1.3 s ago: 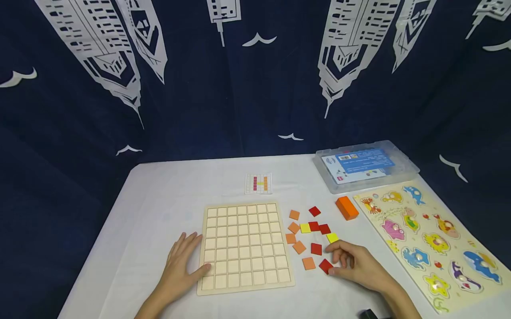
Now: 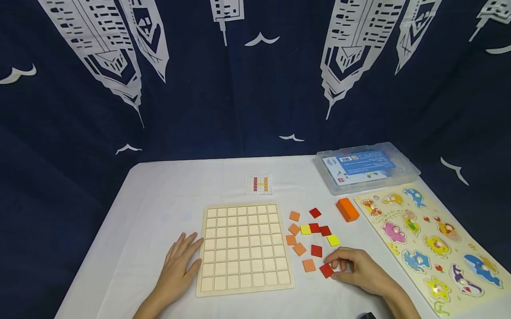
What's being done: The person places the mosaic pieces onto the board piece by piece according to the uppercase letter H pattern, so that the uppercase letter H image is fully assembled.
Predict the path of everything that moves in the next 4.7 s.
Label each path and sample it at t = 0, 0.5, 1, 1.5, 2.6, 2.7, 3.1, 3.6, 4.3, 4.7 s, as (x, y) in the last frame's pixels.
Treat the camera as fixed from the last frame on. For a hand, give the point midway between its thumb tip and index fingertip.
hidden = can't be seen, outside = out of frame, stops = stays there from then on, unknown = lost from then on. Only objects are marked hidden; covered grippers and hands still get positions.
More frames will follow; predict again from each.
red square tile: (327, 270) (296, 232) (235, 213) (233, 220) stops
right hand: (333, 271) (304, 236) (243, 216) (240, 222) (323, 220) (328, 223) (331, 228) stops

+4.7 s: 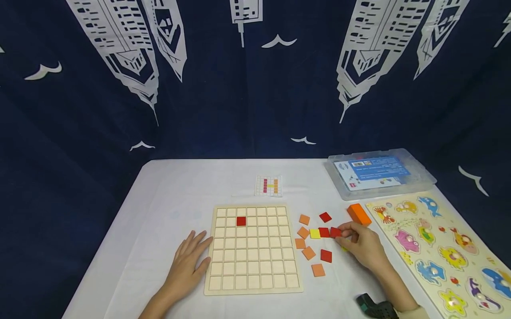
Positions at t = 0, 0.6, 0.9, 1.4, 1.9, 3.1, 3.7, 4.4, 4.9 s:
red square tile: (336, 232) (306, 224) (276, 220) (243, 229) stops
right hand: (343, 234) (314, 226) (284, 222) (250, 230) (249, 231) (336, 247) (334, 252) stops

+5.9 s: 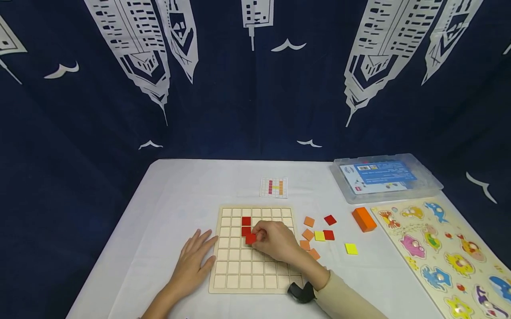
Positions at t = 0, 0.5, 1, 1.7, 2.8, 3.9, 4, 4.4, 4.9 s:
red square tile: (329, 235) (329, 235) (329, 235) hidden (328, 235) (329, 233) (329, 232) (320, 230) (279, 236)
right hand: (259, 241) (255, 242) (260, 243) (320, 233) (336, 234) (337, 235) (337, 234) (328, 233) (287, 239)

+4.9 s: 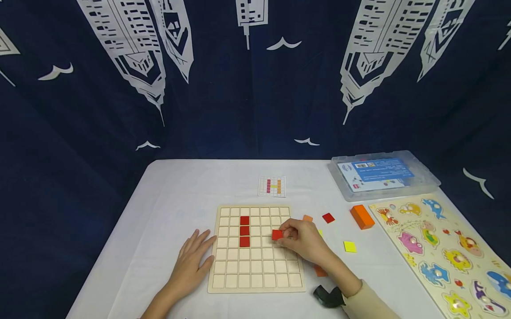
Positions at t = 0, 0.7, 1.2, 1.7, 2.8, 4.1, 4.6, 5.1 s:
red square tile: (277, 235) (245, 253) stops
red square tile: (328, 218) (328, 218) (328, 218) (328, 218) (327, 217) (327, 218) (328, 218) (308, 225)
right hand: (285, 238) (252, 254) (259, 253) (306, 227) (334, 217) (335, 221) (335, 221) (314, 228)

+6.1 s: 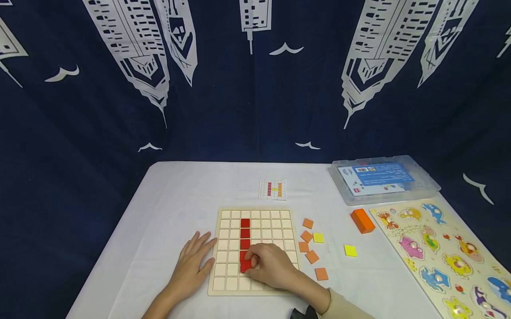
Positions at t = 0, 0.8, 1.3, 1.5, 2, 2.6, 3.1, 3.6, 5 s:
yellow square tile: (318, 237) (318, 237) (318, 237) (318, 237) (318, 237) (318, 238) (318, 237) (318, 237) (258, 242)
right hand: (253, 268) (270, 260) (316, 235) (324, 231) (328, 231) (327, 235) (326, 238) (326, 238) (265, 245)

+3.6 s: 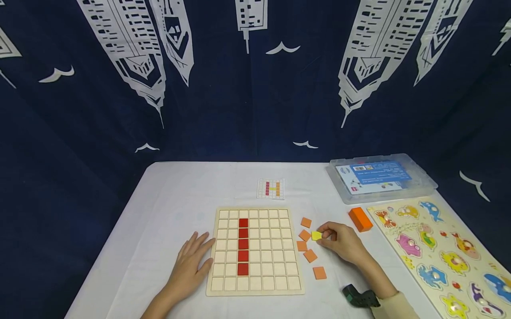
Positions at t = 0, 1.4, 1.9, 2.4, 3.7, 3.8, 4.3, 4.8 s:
yellow square tile: (316, 236) (256, 241) stops
right hand: (324, 237) (263, 244) (261, 246) (301, 240) (353, 248) stops

